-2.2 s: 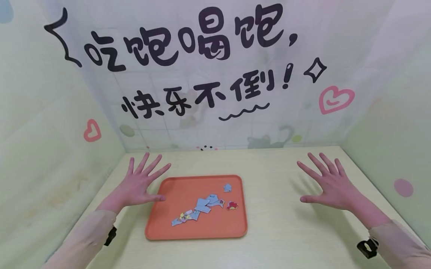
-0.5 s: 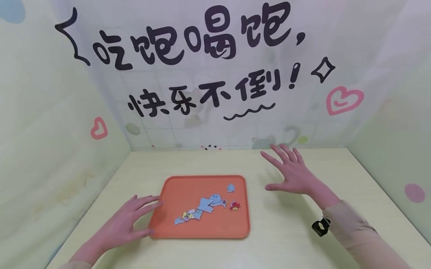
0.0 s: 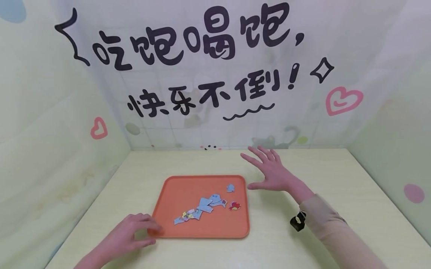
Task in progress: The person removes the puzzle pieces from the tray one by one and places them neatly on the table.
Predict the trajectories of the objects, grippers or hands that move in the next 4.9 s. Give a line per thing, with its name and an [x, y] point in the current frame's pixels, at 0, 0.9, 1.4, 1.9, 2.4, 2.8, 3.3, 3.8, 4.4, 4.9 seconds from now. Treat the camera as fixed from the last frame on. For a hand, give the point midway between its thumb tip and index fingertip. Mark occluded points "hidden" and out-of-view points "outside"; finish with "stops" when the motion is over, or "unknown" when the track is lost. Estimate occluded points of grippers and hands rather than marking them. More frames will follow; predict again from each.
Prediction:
small star-shaped blue puzzle piece: [230, 188] [230, 188] [230, 188] [230, 187] [230, 187] [230, 188] [231, 184] [243, 177] [254, 178] [256, 179]
left hand: [154, 235] [154, 236] [155, 235] [156, 234] [153, 234] [147, 226] stops
right hand: [238, 170] [223, 183] [221, 188] [221, 189] [222, 189] [221, 190] [223, 184] [234, 178] [245, 179] [247, 180]

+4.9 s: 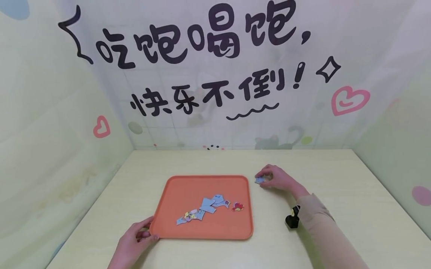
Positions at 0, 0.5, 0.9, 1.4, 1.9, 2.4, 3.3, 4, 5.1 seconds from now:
red puzzle piece: [238, 207] [238, 207] [238, 207] [238, 207] [238, 207] [238, 207] [238, 207] [242, 196] [269, 177]
right hand: [250, 181] [249, 180] [250, 180] [249, 180] [241, 180] [231, 195] [229, 208] [235, 196] [261, 177]

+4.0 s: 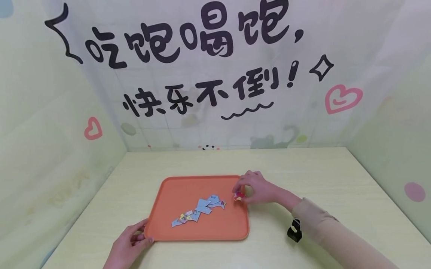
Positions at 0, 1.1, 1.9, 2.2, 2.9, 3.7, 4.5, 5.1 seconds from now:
red puzzle piece: [238, 196] [265, 177] [266, 179] stops
right hand: [230, 197] [256, 176] [257, 179] [257, 179] [257, 179] [258, 180] [255, 178] [228, 174]

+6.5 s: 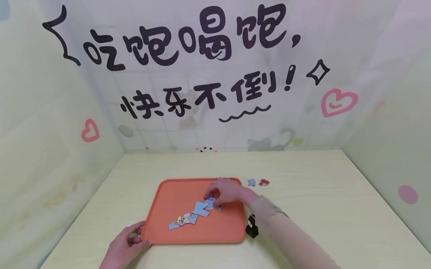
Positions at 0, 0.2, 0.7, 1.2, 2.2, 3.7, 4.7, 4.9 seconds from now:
tapered blue puzzle piece: [210, 202] [210, 202] [217, 191] [230, 181] [267, 172] [281, 182] stops
right hand: [201, 202] [202, 201] [210, 192] [224, 181] [259, 171] [274, 181] stops

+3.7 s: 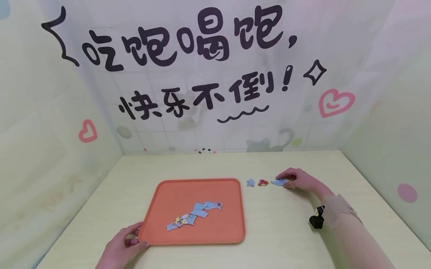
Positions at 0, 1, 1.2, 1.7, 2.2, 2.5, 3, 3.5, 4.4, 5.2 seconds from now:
long blue puzzle piece with a red spot: [213, 205] [213, 205] [213, 205] [213, 205] [213, 205] [213, 205] [213, 205] [212, 204] [215, 202] [236, 178]
right hand: [272, 181] [272, 181] [272, 182] [251, 175] [225, 179] [215, 183] [207, 197] [207, 204] [210, 204] [231, 179]

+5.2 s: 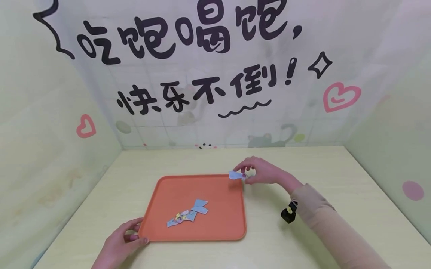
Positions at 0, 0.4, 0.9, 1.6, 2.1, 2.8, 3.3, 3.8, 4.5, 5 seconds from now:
long blue puzzle piece with a red spot: [237, 176] [257, 167] [280, 165] [296, 173] [298, 177] stops
right hand: [232, 176] [251, 168] [274, 166] [290, 175] [292, 178] [295, 178] [295, 178] [295, 178] [291, 174] [256, 164]

